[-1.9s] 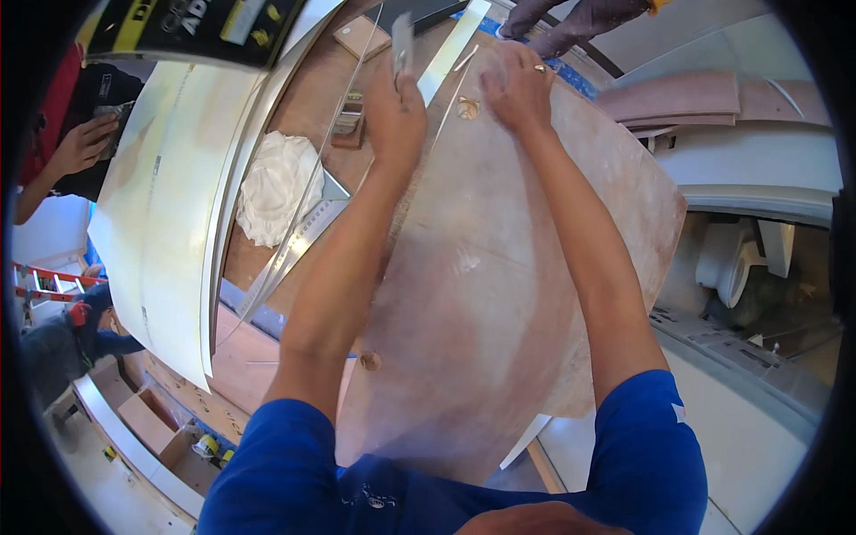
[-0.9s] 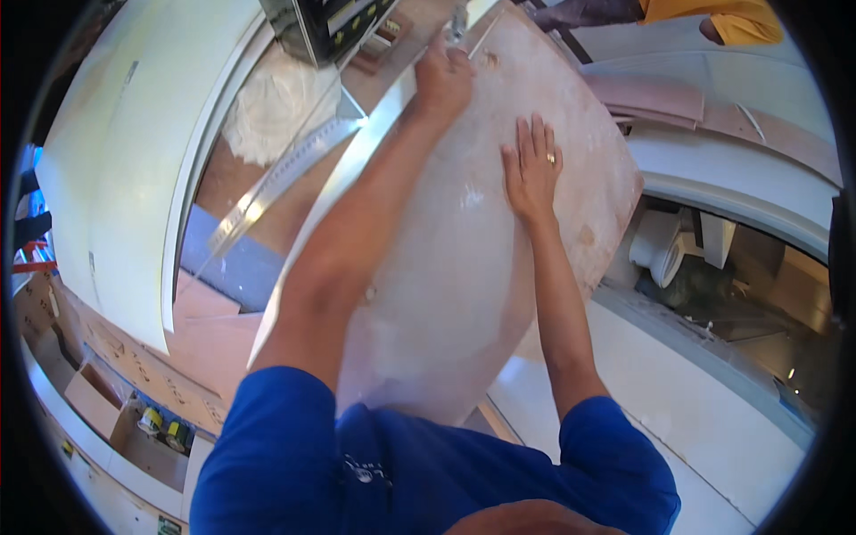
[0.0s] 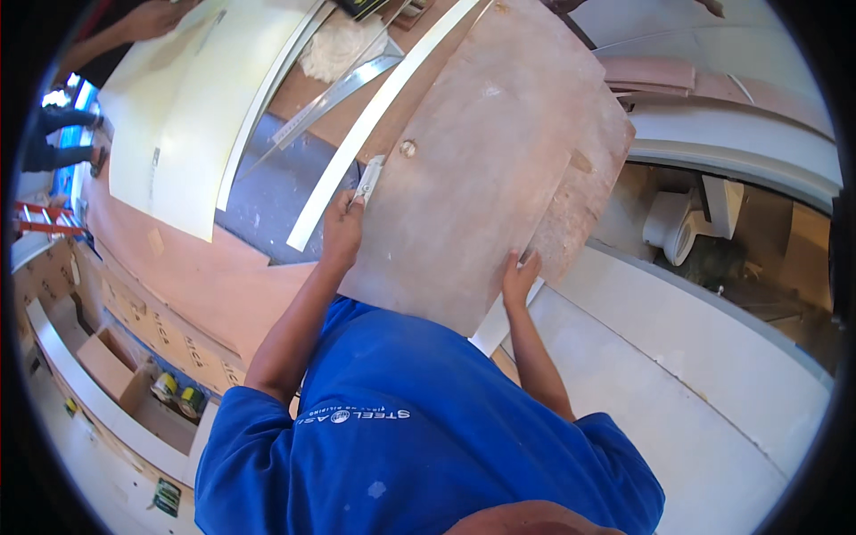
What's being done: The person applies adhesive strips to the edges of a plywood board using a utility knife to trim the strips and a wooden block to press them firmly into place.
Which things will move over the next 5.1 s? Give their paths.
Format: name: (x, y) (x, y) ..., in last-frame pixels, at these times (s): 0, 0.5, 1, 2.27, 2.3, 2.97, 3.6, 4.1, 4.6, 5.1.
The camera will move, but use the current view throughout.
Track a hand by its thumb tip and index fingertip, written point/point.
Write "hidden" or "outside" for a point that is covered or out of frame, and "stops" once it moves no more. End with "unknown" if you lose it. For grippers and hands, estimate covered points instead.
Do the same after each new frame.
plywood board: (481, 167) (486, 175) (494, 159) (495, 158) (495, 160) (479, 161) (493, 162) (568, 120) (800, 270) (670, 343)
silver utility knife: (366, 183) (373, 175) (387, 140) (396, 201) (397, 202) (385, 66) (399, 87) stops
left hand: (359, 198)/(365, 198) (361, 192)/(372, 191) (370, 161)/(384, 160) (384, 214)/(390, 214) (384, 214)/(390, 214) (395, 100)/(389, 89) (393, 168)/(394, 184) (428, 128)/(435, 127) (676, 49)/(616, 27) (740, 219)/(752, 187)
right hand: (513, 249)/(534, 247) (498, 255)/(508, 256) (483, 237)/(490, 242) (512, 269)/(519, 270) (512, 269)/(519, 270) (512, 270)/(521, 270) (519, 272)/(513, 281) (557, 311)/(566, 304) (712, 314)/(711, 274) (593, 311)/(587, 287)

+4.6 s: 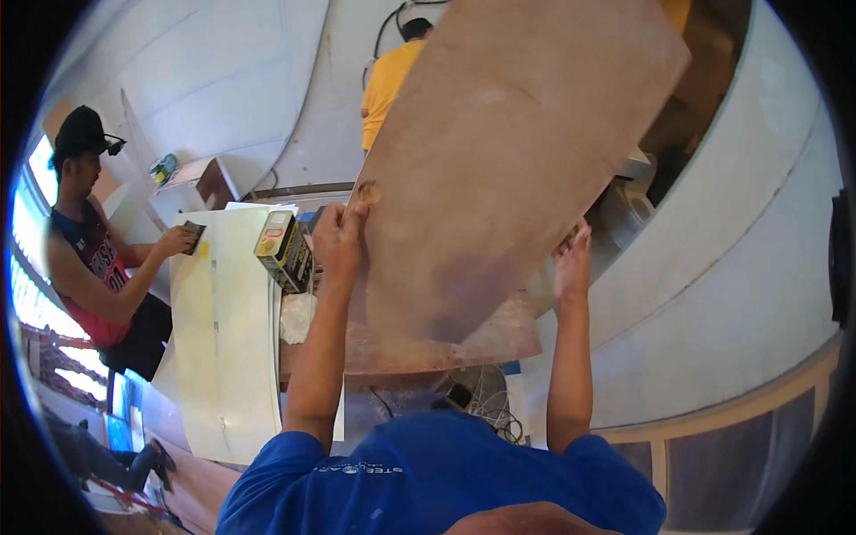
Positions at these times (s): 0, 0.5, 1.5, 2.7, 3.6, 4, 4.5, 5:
plywood board: (508, 154) (560, 284) (513, 270) (418, 270) (443, 286) (463, 310) (443, 315) (442, 341)
wooden block hand plane: (317, 271) (317, 271) (317, 271) (317, 271) (315, 244) (316, 264) (418, 321) (411, 325)
left hand: (364, 203)/(353, 218) (466, 202)/(459, 181) (476, 226)/(485, 207) (404, 196)/(414, 180) (314, 250)/(302, 247) (305, 261)/(309, 255) (404, 318)/(414, 306) (397, 318)/(414, 307)
right hand: (586, 232)/(571, 217) (553, 331)/(538, 324) (608, 413)/(606, 402) (484, 363)/(492, 336) (483, 375)/(485, 341) (488, 385)/(486, 320) (437, 290)/(441, 262) (405, 231)/(406, 219)

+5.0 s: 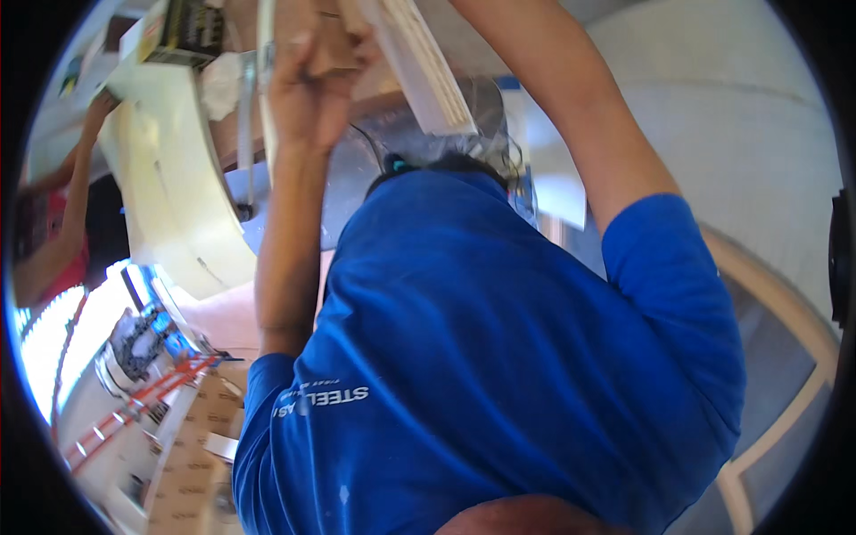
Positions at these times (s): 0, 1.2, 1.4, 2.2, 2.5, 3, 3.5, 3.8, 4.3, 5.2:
plywood board: (408, 53) (281, 20) (286, 7) (303, 108) (301, 97) (297, 83) (287, 83) (288, 69) (283, 75) (292, 76)
wooden block hand plane: (332, 37) (225, 161) (233, 179) (289, 232) (285, 201) (224, 48) (284, 225) (259, 155) (244, 106) (227, 12)
left hand: (304, 34)/(341, 10) (230, 180)/(215, 147) (244, 199)/(222, 169) (310, 258)/(260, 234) (310, 227)/(265, 195) (245, 50)/(216, 23) (295, 237)/(253, 200) (276, 162)/(240, 117) (158, 20)/(140, 26) (244, 13)/(220, 0)

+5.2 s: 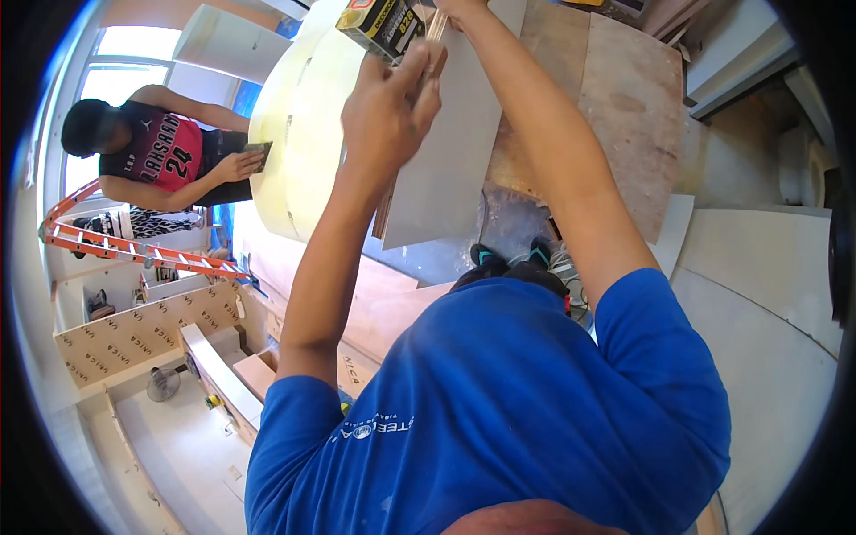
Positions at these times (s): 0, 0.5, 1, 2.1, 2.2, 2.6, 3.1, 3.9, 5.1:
wooden block hand plane: (421, 67) (365, 243) (398, 138) (381, 237) (383, 218) (409, 80) (352, 210) (416, 31) hidden
left hand: (434, 85)/(420, 58) (372, 258)/(358, 217) (408, 163)/(402, 120) (391, 263)/(386, 222) (390, 243)/(386, 201) (424, 96)/(414, 63) (355, 228)/(338, 187) (421, 50)/(406, 22) (375, 0)/outside

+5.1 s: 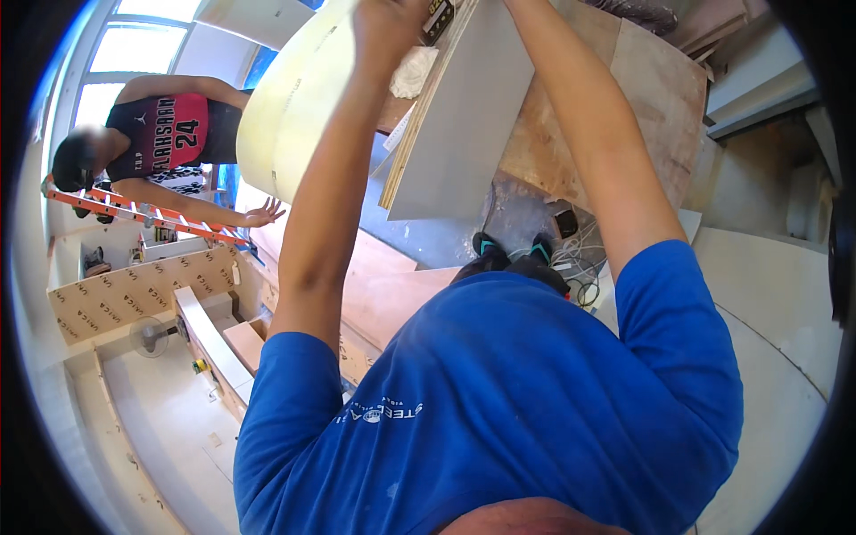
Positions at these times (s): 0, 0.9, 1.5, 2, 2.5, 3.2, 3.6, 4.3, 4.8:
wooden block hand plane: hidden (412, 142) (381, 36) (406, 156) (400, 158) (392, 161) (388, 173) (381, 193) (369, 168)
left hand: outside (418, 168)/(423, 124) (367, 61)/(358, 36) (410, 188)/(417, 145) outside (400, 187)/(400, 146) outside (390, 220)/(386, 180) outside

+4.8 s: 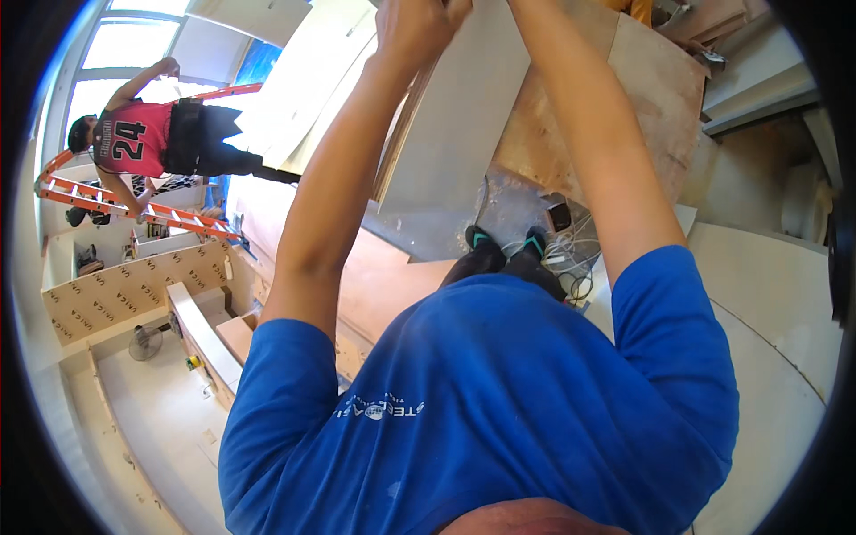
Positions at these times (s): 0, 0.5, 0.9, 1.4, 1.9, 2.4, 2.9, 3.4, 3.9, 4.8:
plywood board: (455, 114) (477, 97) (470, 96) (480, 110) (471, 90) stops
wooden block hand plane: (354, 167) (343, 145) (357, 137) (392, 128) (405, 132) (402, 134) (413, 131) (401, 146) (401, 160) (400, 157)
left hand: outside (314, 145)/(340, 124) (353, 154)/(316, 134) (420, 140)/(314, 119) (433, 143)/(323, 111) (424, 150)/(324, 115) (430, 153)/(334, 110) (432, 151)/(338, 104) (430, 161)/(339, 113) (425, 162)/(336, 113)
right hand: outside outside (429, 56)/(424, 37) (408, 65)/(389, 51) (446, 58)/(425, 52) (444, 128)/(418, 113) (461, 53)/(454, 56) (424, 132)/(413, 122) (428, 152)/(426, 140) (430, 151)/(426, 141)

